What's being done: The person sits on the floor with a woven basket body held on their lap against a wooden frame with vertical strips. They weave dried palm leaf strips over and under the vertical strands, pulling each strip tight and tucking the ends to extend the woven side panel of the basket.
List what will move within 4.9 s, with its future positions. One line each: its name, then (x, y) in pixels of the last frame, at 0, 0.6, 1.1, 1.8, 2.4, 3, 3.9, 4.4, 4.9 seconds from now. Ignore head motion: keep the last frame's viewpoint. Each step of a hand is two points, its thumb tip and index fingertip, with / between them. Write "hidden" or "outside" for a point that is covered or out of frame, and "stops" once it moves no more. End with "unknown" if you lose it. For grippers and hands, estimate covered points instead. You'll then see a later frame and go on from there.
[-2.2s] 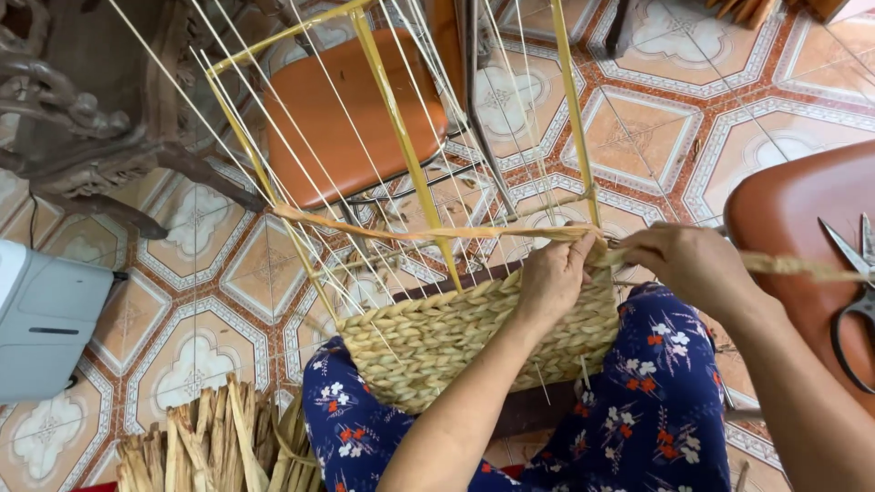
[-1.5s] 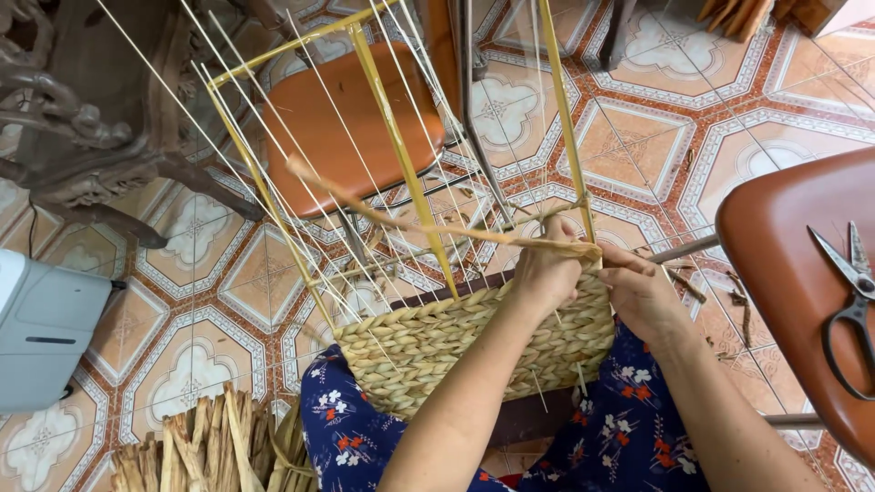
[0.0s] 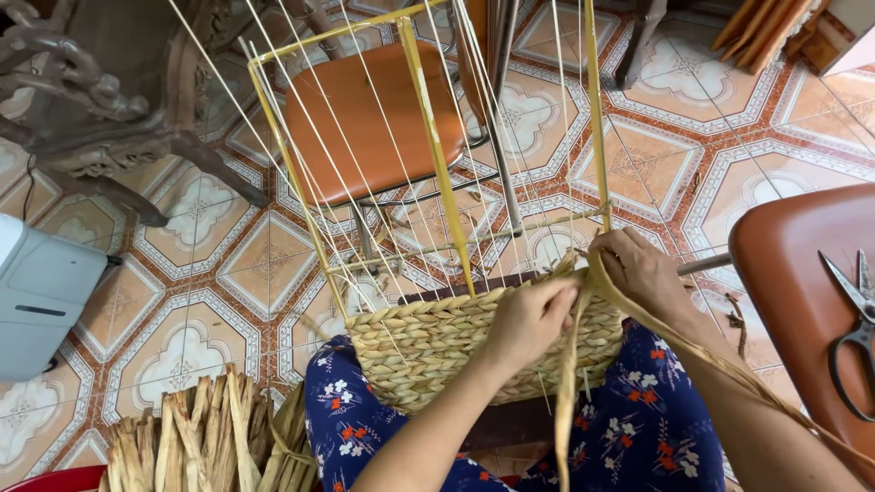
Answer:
dried palm leaf strip: (718, 362) (645, 355) (526, 282) (539, 263) (532, 272) (526, 279) (515, 288) (543, 266) (545, 234)
dried palm leaf strip: (565, 396) (597, 396) (595, 378) (550, 264) (514, 175) (519, 256) (527, 398) hidden hidden
left hand: (570, 298)/(578, 291) (598, 282)/(603, 258) (522, 280)/(530, 277) (526, 265)/(524, 265) (585, 239)/(581, 239) (506, 282)/(505, 281) (558, 321)/(534, 304) (540, 270)/(534, 272) (561, 238)/(560, 237)
right hand: (600, 252)/(598, 249) (591, 252)/(596, 250) (600, 248)/(602, 242) (578, 266)/(575, 245) (588, 248)/(584, 240) (575, 245)/(579, 239) (571, 240)/(577, 235) (566, 269)/(560, 251) (576, 251)/(575, 245)

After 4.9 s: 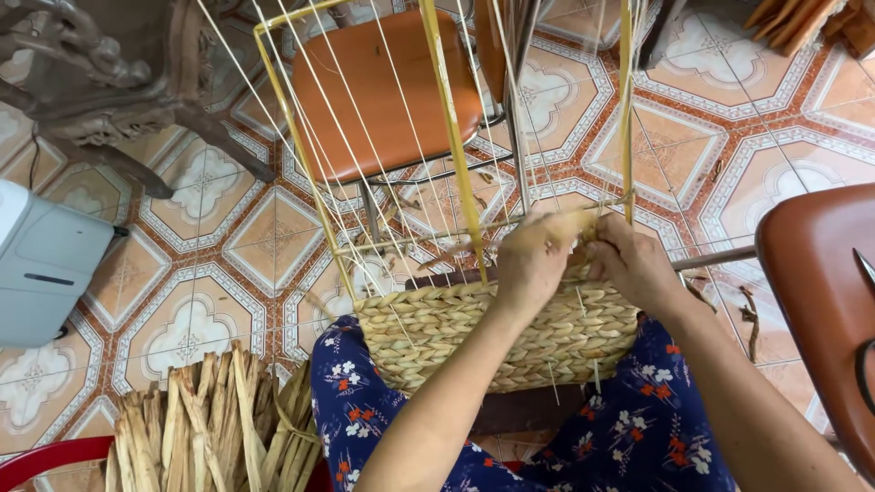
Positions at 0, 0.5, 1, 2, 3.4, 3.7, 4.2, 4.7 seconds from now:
dried palm leaf strip: (561, 227) (508, 219) (456, 312) (490, 247) (481, 216) (574, 305) (516, 269) (501, 273)
left hand: (578, 233)/(577, 231) (554, 262)/(538, 222) (549, 295)/(535, 260) (547, 258)/(557, 250) (529, 257)/(533, 245) (524, 271)/(538, 273) (505, 286)/(497, 272) (493, 281)/(493, 269)
right hand: (592, 245)/(591, 239) (569, 254)/(562, 245) (582, 237)/(585, 228) (560, 250)/(554, 241) (550, 257)/(553, 247) (545, 258)/(541, 249) (537, 258)/(542, 252) (523, 275)/(520, 260)

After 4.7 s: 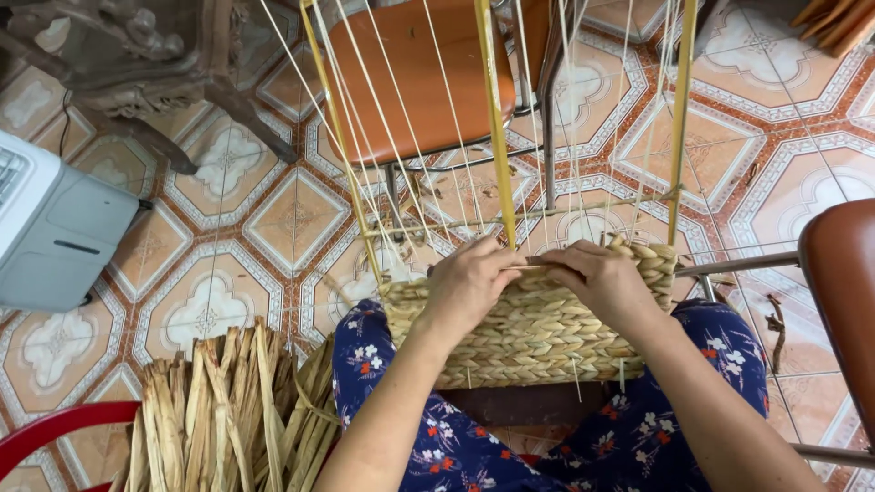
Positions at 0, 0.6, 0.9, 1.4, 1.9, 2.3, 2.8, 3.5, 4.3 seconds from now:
dried palm leaf strip: (530, 267) (541, 242) (541, 254) (541, 274) (519, 239) (519, 235) (519, 285) (513, 280) hidden
dried palm leaf strip: hidden hidden hidden hidden hidden hidden (500, 274) (510, 269) (522, 251)
left hand: (522, 275)/(523, 262) (551, 251)/(553, 245) (546, 288)/(543, 270) (522, 296)/(516, 275) (537, 282)/(523, 267) (548, 280)/(547, 274) (497, 287)/(485, 258) (502, 291)/(495, 285) (509, 236)/(505, 232)
right hand: (553, 269)/(551, 255) (563, 251)/(560, 242) (552, 255)/(545, 250) (563, 249)/(566, 241) (541, 260)/(541, 251) (545, 258)/(541, 250) (540, 258)/(541, 249) (530, 278)/(520, 256) (532, 254)/(530, 251)

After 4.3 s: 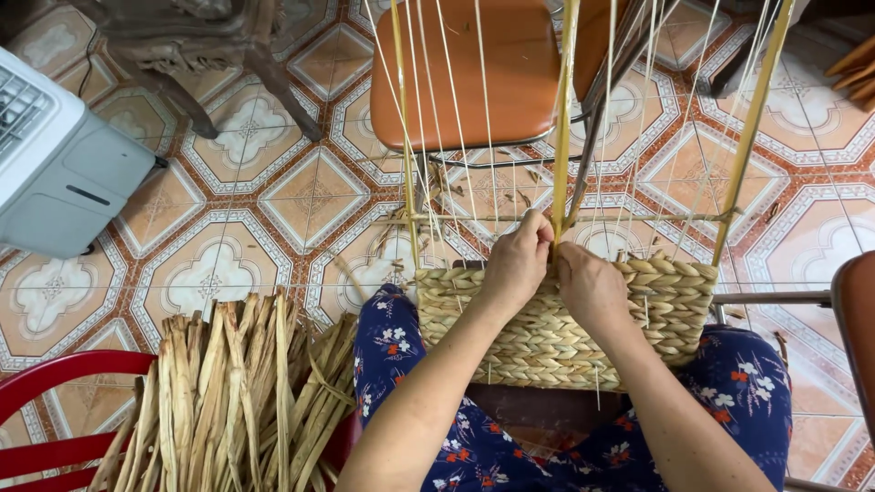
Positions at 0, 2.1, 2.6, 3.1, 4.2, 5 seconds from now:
dried palm leaf strip: (554, 253) (523, 286) (523, 286) (523, 286) hidden hidden
long dried palm leaf strip: hidden hidden hidden (149, 206) (404, 316) (409, 318)
right hand: (563, 257)/(561, 254) (672, 308)/(699, 275) (614, 312)/(612, 289) (609, 297)/(609, 284) (577, 258)/(581, 244) (581, 263)/(580, 249)

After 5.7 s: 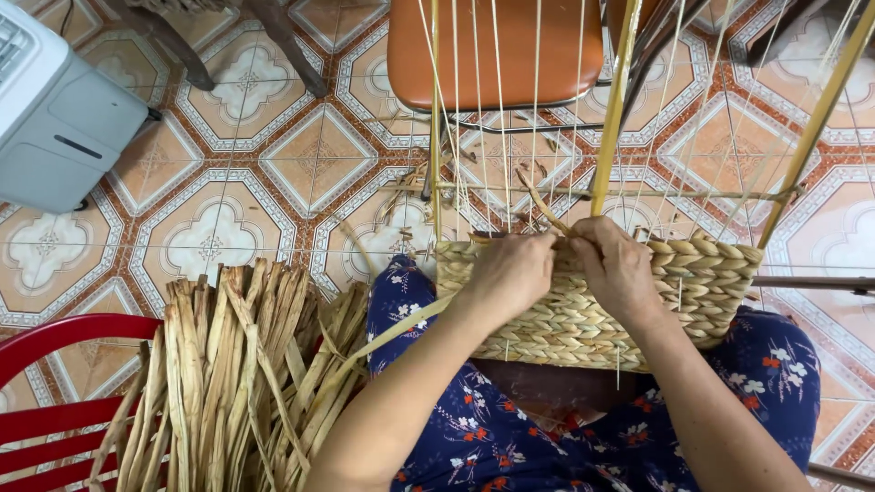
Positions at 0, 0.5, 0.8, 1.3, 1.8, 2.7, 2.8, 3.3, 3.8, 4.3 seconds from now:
long dried palm leaf strip: (403, 325) (405, 362) (398, 368) (383, 311) (472, 254) (401, 265) (408, 259) (395, 292) hidden hidden
left hand: (560, 251)/(554, 257) (570, 258)/(571, 246) (554, 265)/(551, 236) (534, 248)/(526, 242) (558, 217)/(558, 212) (511, 263)/(510, 254) (513, 259)/(512, 259) (540, 241)/(536, 218) (515, 253)/(508, 239) (523, 252)/(513, 235)
right hand: (576, 240)/(578, 233) (574, 243)/(572, 231) (578, 238)/(584, 234) (551, 253)/(552, 237) (574, 235)/(573, 235) (566, 239)/(566, 231) (556, 248)/(554, 237) (554, 237)/(558, 232) (544, 246)/(535, 234) (541, 242)/(541, 233)

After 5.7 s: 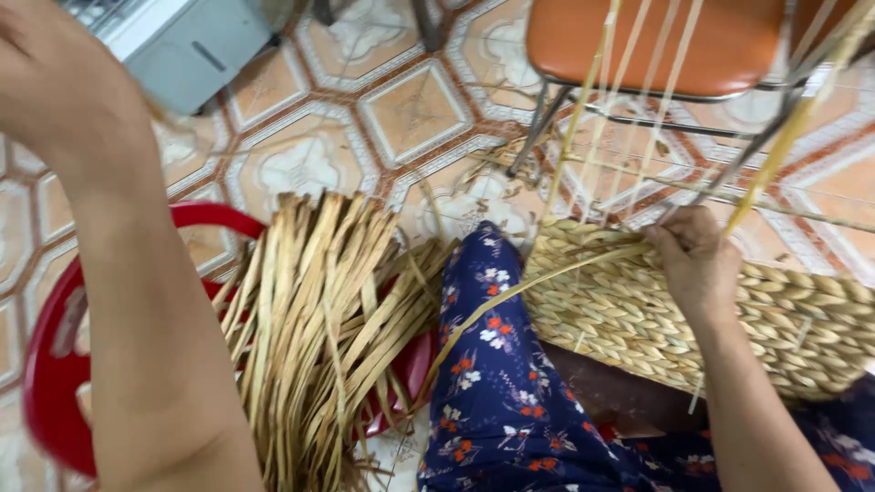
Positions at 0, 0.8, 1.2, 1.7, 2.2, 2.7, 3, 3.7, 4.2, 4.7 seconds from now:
woven basket on yellow frame: (690, 298) (700, 303) (700, 301) (705, 297) (702, 300) (709, 298) (709, 298) (699, 304) stops
long dried palm leaf strip: (499, 298) (468, 258) (469, 249) (442, 262) (515, 264) (593, 267) (586, 272) (580, 277) hidden hidden
long dried palm leaf strip: (161, 116) hidden hidden hidden (541, 235) (529, 265) (526, 256) (439, 283) (435, 285) (473, 232)
left hand: (35, 9)/(91, 33) (634, 244)/(636, 231) (635, 249)/(628, 233) (579, 231)/(592, 229) (623, 214)/(624, 203) (610, 220)/(580, 154) (595, 215)/(580, 165) (593, 243)/(580, 218) (586, 229)/(599, 218) (604, 211)/(606, 194)
right hand: (652, 231)/(663, 226) (657, 262)/(663, 258) (656, 234)/(663, 232) (642, 240)/(641, 222) (644, 227)/(645, 222) (634, 228)/(622, 214) (629, 221)/(626, 216) (629, 220)/(639, 220) (610, 242)/(610, 228) (624, 221)/(627, 212)

